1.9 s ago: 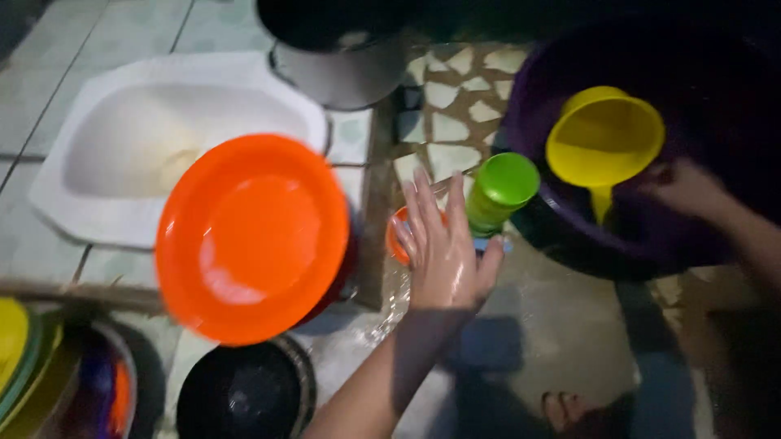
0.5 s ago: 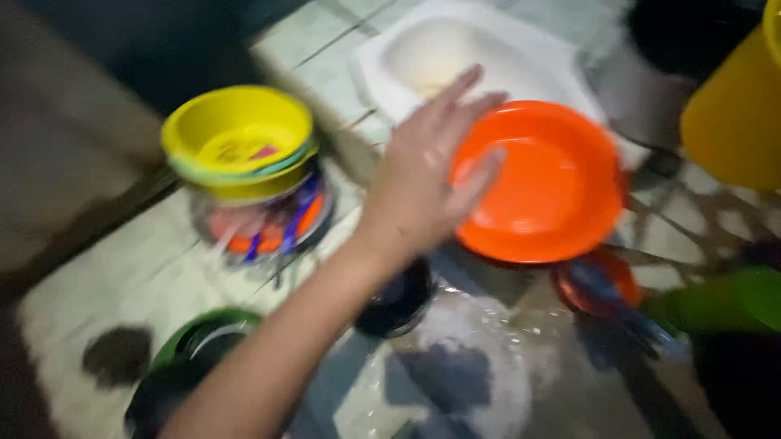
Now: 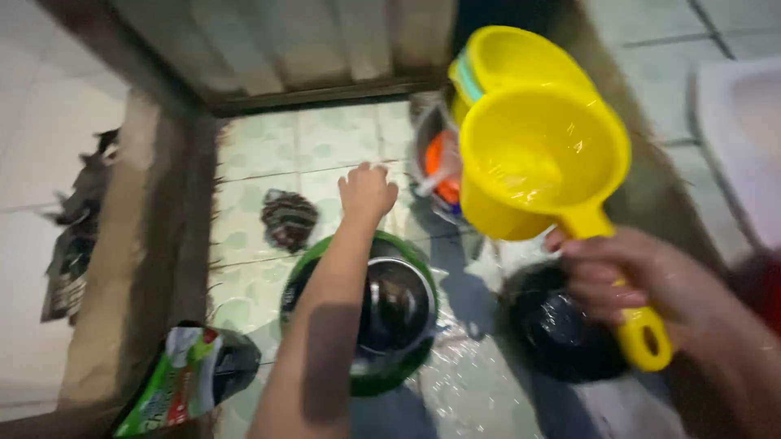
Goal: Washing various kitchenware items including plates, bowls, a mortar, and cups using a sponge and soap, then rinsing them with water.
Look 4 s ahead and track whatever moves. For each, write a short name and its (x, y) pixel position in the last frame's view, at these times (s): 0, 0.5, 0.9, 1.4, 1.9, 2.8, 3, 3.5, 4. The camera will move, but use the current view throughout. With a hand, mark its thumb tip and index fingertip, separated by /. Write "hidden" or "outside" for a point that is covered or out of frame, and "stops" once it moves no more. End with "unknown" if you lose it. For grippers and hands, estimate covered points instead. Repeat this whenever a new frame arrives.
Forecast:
yellow water dipper: (539, 165) (367, 190) (372, 165) (375, 120) (389, 116) (706, 83) outside outside outside
dark scrubbing cloth and scourer bundle: (289, 219) (327, 217) (340, 219) (369, 185) (385, 165) (601, 132) (714, 191) (730, 339) (754, 392)
left hand: (393, 185)/(384, 177) (322, 208)/(294, 207) (337, 200)/(330, 201) (364, 172)/(355, 156) (384, 144)/(380, 136) (558, 109)/(591, 99) (666, 150)/(738, 157) (736, 298)/(764, 310) (760, 342)/outside
right hand: (584, 245)/(559, 246) (383, 241)/(397, 244) (383, 213)/(402, 219) (392, 170)/(409, 167) (416, 155)/(434, 138) (676, 120)/(649, 108) outside outside outside

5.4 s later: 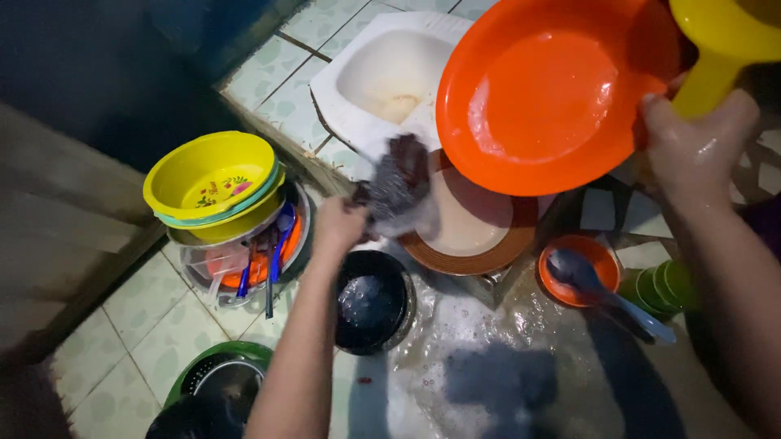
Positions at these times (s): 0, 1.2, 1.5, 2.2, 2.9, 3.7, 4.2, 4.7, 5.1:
yellow water dipper: (732, 27) (602, 98) (763, 63) outside outside (516, 300) (229, 324) (274, 242) (294, 211)
orange plastic plate: (555, 91) (465, 196) (448, 196) stops
dark scrubbing cloth and scourer bundle: (395, 183) (318, 141) stops
clear plastic container: (400, 205) (335, 161) (321, 151) stops
left hand: (366, 209)/(358, 211) (361, 148)/(320, 110) (411, 138)/(373, 95) (728, 286)/(734, 216) (594, 230)/(587, 192) (257, 307)/(232, 298) (267, 347)/(258, 343) (330, 277)/(324, 269) (344, 248)/(347, 248)
right hand: (653, 107)/(665, 111) (549, 191)/(571, 172) (712, 139)/(733, 144) outside outside unknown

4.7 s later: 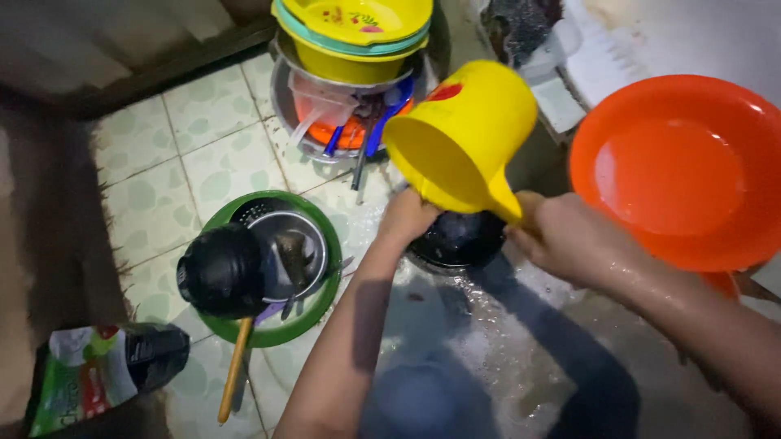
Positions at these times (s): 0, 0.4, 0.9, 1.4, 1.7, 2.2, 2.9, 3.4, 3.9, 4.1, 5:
yellow water dipper: (461, 137) (513, 109) (665, 1) outside outside outside outside stops
left hand: (440, 199)/(431, 186) (467, 174)/(463, 174) (505, 175)/(503, 170) (630, 193)/(590, 152) (584, 231)/(535, 187) (573, 224)/(516, 179) outside outside outside outside outside
right hand: (505, 232)/(514, 215) (559, 228)/(572, 215) (685, 170)/(710, 128) outside outside outside outside outside outside outside outside

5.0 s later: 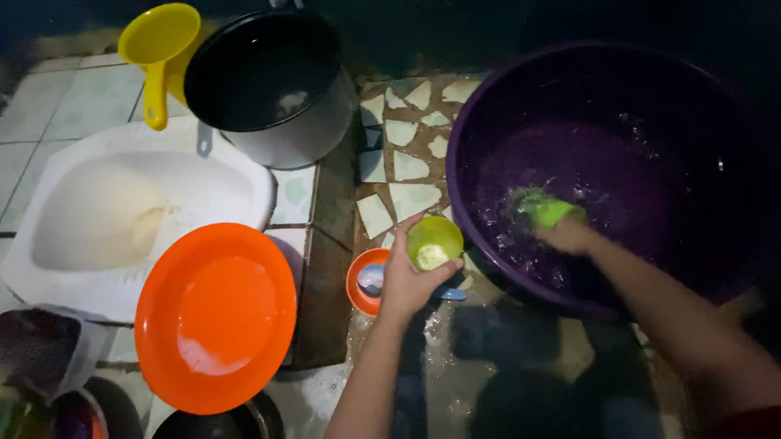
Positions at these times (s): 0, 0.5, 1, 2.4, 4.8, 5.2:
orange plastic plate: (216, 317) (216, 317) (247, 314) outside stops
bright green plastic cup: (545, 211) (555, 203) (521, 215) (525, 182) hidden (476, 142)
left hand: (459, 264)/(418, 216) (318, 266)/(295, 245) (210, 367)/(211, 363) (313, 284)/(267, 268) (305, 257)/(280, 245) (301, 258)/(281, 245)
right hand: (536, 235)/(549, 238) (544, 176)/(568, 181) (292, 270)/(291, 260) (543, 214)/(546, 158) unknown

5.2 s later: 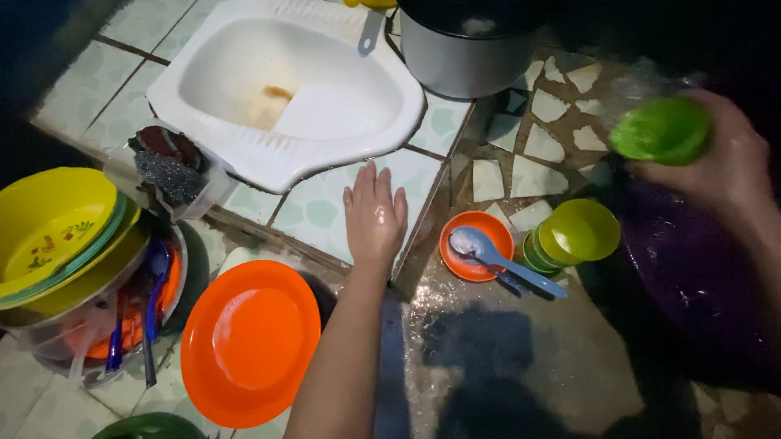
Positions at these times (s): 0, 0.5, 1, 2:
bright green plastic cup: (661, 132) (453, 170) outside (575, 217)
left hand: (400, 192)/(383, 173) (377, 214)/(356, 186) (415, 209)/(367, 181) (584, 206)/(589, 222)
right hand: (638, 171)/(685, 103) (450, 211)/(436, 132) (694, 208)/(700, 180) (574, 237)/(568, 240)

